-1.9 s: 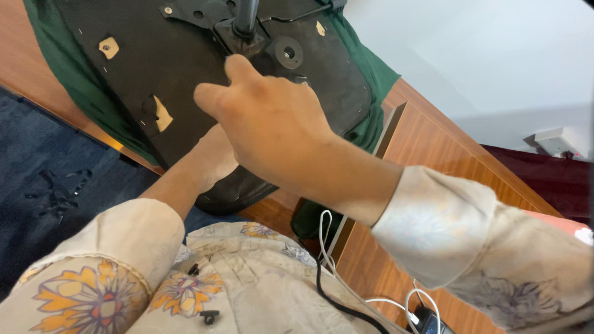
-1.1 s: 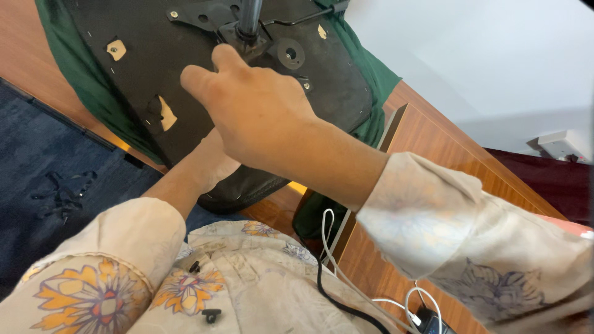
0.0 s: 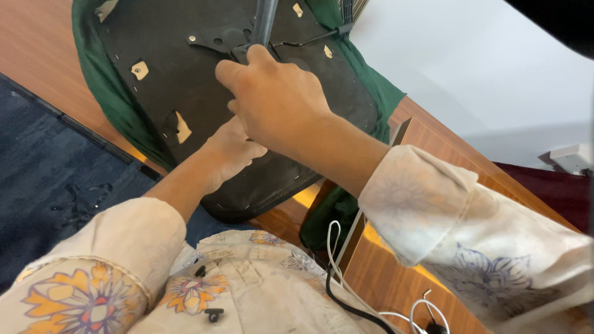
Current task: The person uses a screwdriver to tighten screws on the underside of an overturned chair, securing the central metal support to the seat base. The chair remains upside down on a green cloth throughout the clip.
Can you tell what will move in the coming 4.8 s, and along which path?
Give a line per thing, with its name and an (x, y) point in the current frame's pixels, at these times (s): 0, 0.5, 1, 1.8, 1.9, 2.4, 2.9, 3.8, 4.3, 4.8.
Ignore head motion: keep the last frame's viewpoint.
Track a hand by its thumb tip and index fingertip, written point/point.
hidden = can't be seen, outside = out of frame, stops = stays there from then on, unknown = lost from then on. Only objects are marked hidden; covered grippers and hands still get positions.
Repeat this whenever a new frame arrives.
black-handled screwdriver: hidden hidden (261, 93) hidden hidden hidden hidden (247, 93) (250, 93) (254, 92)
left hand: (268, 146)/(273, 116) (247, 155)/(240, 124) (236, 171)/(235, 141) (259, 112)/(256, 98) (259, 112)/(257, 102) (257, 105)/(248, 102) (260, 109)/(251, 98) (255, 106)/(254, 98) (253, 109)/(255, 102) (261, 116)/(256, 105)
right hand: (240, 110)/(237, 85) (247, 123)/(236, 91) (269, 85)/(258, 66) (253, 120)/(240, 90) (252, 118)/(240, 93) (246, 105)/(238, 84) (246, 99)/(239, 84) (250, 102)/(240, 83) (253, 101)/(240, 73) (241, 97)/(233, 77)

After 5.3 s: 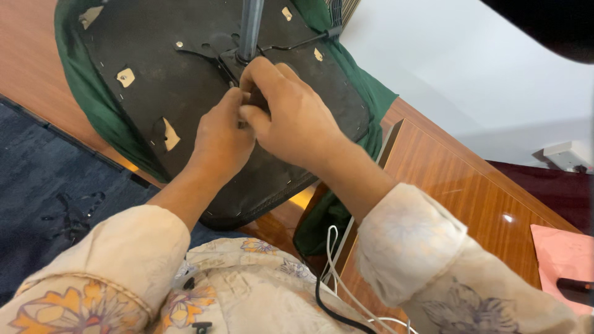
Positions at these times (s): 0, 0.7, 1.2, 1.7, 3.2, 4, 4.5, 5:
black-handled screwdriver: (253, 98) (259, 106) (267, 108) (270, 111) (262, 115) hidden hidden hidden
left hand: (255, 115)/(251, 99) (256, 124)/(262, 109) (261, 127)/(269, 116) (269, 133)/(268, 122) (261, 127)/(264, 119) (256, 126)/(253, 123) (251, 124)/(247, 119) (255, 128)/(250, 126)
right hand: (247, 111)/(252, 88) (257, 117)/(268, 101) (259, 121)/(280, 111) (257, 108)/(291, 117) (265, 128)/(262, 104) (250, 104)/(267, 94) (237, 102)/(250, 93) (239, 111)/(249, 98)

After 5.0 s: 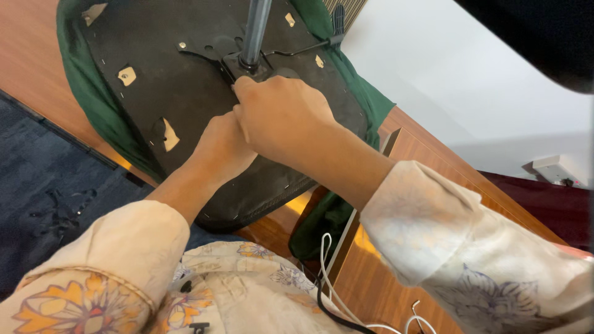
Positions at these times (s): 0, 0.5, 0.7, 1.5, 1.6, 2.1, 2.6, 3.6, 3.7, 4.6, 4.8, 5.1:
black-handled screwdriver: hidden hidden (254, 111) (271, 115) (278, 103) (264, 102) (254, 97) (255, 103) (256, 102) (255, 116) (250, 121) (271, 119)
left hand: (257, 131)/(252, 129) (259, 121)/(260, 116) (257, 127)/(262, 116) (246, 162)/(240, 129) (238, 180)/(239, 141) (234, 185)/(237, 149) (269, 136)/(249, 115) (258, 117)/(253, 114) (253, 119)/(252, 118) (263, 124)/(256, 119) (261, 128)/(256, 114) (261, 141)/(260, 110)
right hand: (243, 114)/(253, 102) (248, 109)/(265, 101) (252, 126)/(260, 102) (282, 103)/(291, 96) (288, 96)/(301, 94) (264, 96)/(281, 83) (249, 107)/(270, 89) (258, 119)/(274, 99) (250, 113)/(275, 99) (263, 130)/(256, 105) (251, 106)/(261, 92) (278, 123)/(279, 97)

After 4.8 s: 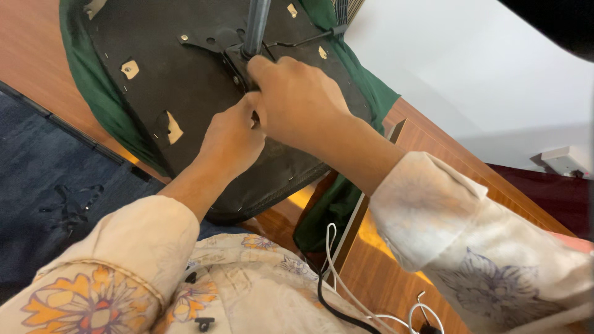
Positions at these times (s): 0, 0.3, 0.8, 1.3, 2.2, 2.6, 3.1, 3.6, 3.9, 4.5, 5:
black-handled screwdriver: (255, 115) (276, 113) (344, 104) (298, 115) (295, 114) (283, 107) hidden hidden hidden hidden hidden
left hand: (266, 122)/(261, 108) (266, 135)/(265, 105) (248, 172)/(247, 136) (242, 178)/(248, 146) (241, 177)/(247, 145) (242, 176)/(248, 146) (262, 116)/(257, 114) (266, 114)/(261, 112) (262, 116)/(258, 114) (259, 119)/(261, 118) (257, 120)/(257, 117)
right hand: (256, 99)/(267, 85) (284, 116)/(285, 90) (346, 110)/(358, 83) (301, 122)/(311, 97) (300, 122)/(306, 96) (292, 117)/(289, 92) (264, 124)/(249, 92) (265, 117)/(251, 90) (259, 100)/(271, 90) (259, 101)/(272, 83) (253, 99)/(260, 86)

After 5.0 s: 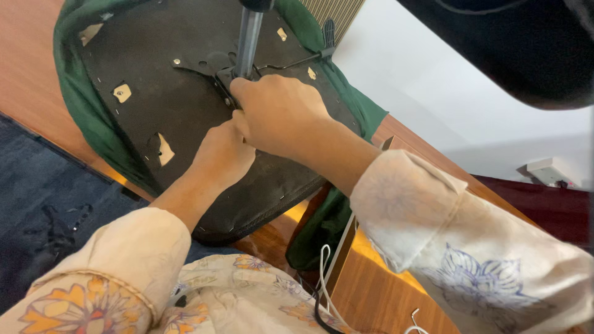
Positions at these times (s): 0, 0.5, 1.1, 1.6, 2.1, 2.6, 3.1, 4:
left hand: (248, 136)/(248, 133) (251, 138)/(254, 129) (251, 145)/(253, 133) (263, 136)/(253, 132) (254, 139)/(247, 130) (256, 129)/(247, 133) (256, 136)/(248, 129) (245, 136)/(246, 132)
right hand: (243, 118)/(250, 105) (246, 120)/(253, 107) (242, 130)/(247, 120) (258, 137)/(238, 115) (250, 131)/(233, 107) (252, 137)/(250, 118) (252, 141)/(245, 115) (242, 121)/(247, 106)

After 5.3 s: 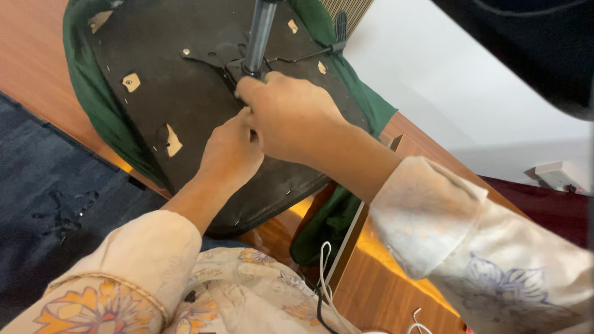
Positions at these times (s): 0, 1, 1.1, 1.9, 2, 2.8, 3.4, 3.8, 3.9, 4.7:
black-handled screwdriver: hidden (260, 119) (256, 117) (255, 108) (257, 104) (261, 108) (262, 104) (258, 104) (261, 98) (263, 120)
right hand: (254, 127)/(250, 100) (266, 132)/(252, 107) (267, 128)/(256, 107) (256, 117)/(260, 97) (252, 115)/(267, 97) (259, 124)/(268, 103) (260, 116)/(279, 102) (259, 114)/(265, 99) (255, 99)/(270, 95) (262, 135)/(255, 110)

